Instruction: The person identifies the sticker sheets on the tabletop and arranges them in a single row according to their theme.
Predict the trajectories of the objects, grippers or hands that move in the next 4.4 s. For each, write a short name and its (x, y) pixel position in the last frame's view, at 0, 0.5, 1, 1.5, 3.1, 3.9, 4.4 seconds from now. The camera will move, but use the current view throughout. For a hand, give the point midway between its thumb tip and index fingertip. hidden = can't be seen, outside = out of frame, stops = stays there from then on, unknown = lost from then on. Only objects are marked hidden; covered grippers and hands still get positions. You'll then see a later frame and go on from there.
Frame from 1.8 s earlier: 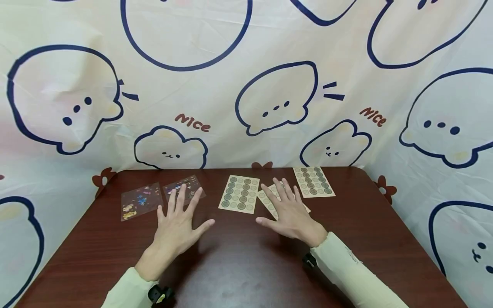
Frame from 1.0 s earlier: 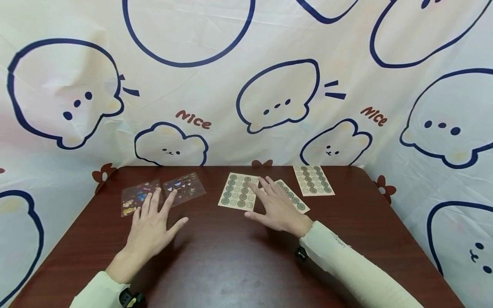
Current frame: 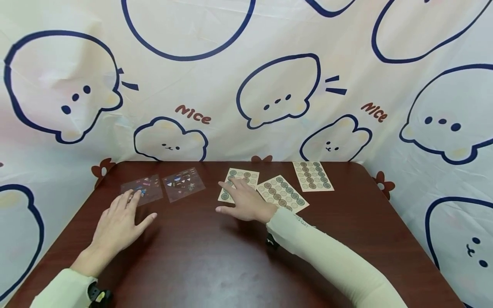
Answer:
clear sticker sheet with colorful cartoon characters: (143, 191) (143, 191) (143, 191) (143, 191) hidden (135, 212) (136, 220)
left hand: (143, 204) (132, 203) (126, 198) (123, 197) unknown
right hand: (213, 196) (203, 195) (197, 195) (188, 198) (179, 203) (168, 218) (159, 229)

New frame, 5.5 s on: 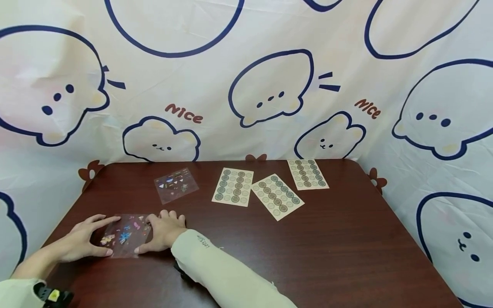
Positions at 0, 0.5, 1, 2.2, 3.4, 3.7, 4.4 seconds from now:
clear sticker sheet with colorful cartoon characters: (126, 235) (127, 235) (126, 234) (132, 230) (133, 230) (138, 231) (145, 246)
left hand: (111, 232) (111, 234) (112, 235) (121, 232) (119, 227) (124, 228) (130, 240)
right hand: (135, 237) (137, 236) (139, 235) (140, 231) (145, 228) (149, 229) (158, 246)

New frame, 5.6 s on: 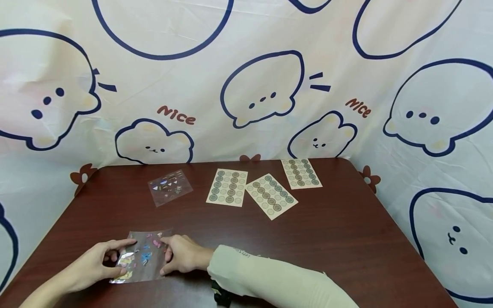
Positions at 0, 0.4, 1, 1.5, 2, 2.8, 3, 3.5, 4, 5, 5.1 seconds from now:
left hand: (127, 254) (128, 255) (127, 256) (127, 255) (128, 254) (127, 255) (127, 255) (128, 252) (129, 238) (145, 216) (146, 215)
right hand: (155, 256) (153, 254) (154, 257) (153, 258) (153, 258) (153, 257) (153, 256) (153, 252) (162, 234) (180, 207) (180, 205)

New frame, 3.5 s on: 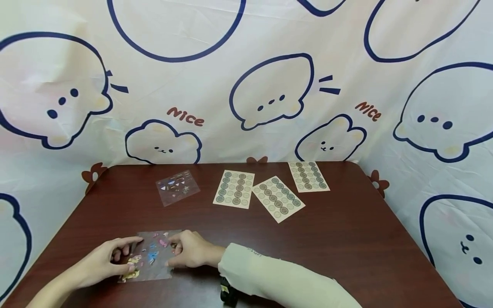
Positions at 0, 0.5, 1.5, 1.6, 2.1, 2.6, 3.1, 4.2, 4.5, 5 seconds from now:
clear sticker sheet with small hearts and shapes: (178, 187) (178, 187) (178, 187) (178, 187) (178, 187) (178, 187) (179, 187) (178, 194) (176, 198) (177, 204)
left hand: (136, 251) (138, 238) (154, 216) (154, 215) (158, 207) (164, 199) (164, 193) (162, 199) (158, 203) (159, 208)
right hand: (161, 252) (170, 235) (188, 207) (188, 206) (190, 204) (191, 201) (192, 200) (191, 202) (189, 205) (185, 207)

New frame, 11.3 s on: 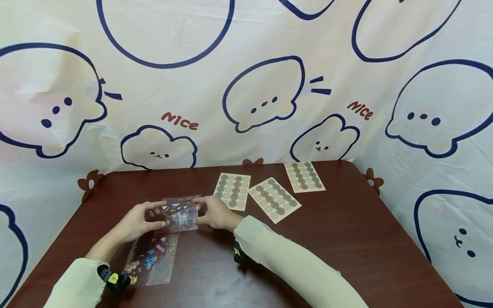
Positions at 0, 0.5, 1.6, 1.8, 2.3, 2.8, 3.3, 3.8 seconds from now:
clear sticker sheet with small hearts and shapes: (180, 214) (183, 216) (188, 223) (190, 225) (192, 228) (195, 236) (196, 244) (201, 250)
left hand: (163, 214) (165, 216) (169, 221) (170, 222) (172, 225) (174, 233) (178, 240) (182, 247)
right hand: (187, 212) (190, 214) (196, 221) (198, 222) (202, 226) (205, 232) (208, 240) (212, 246)

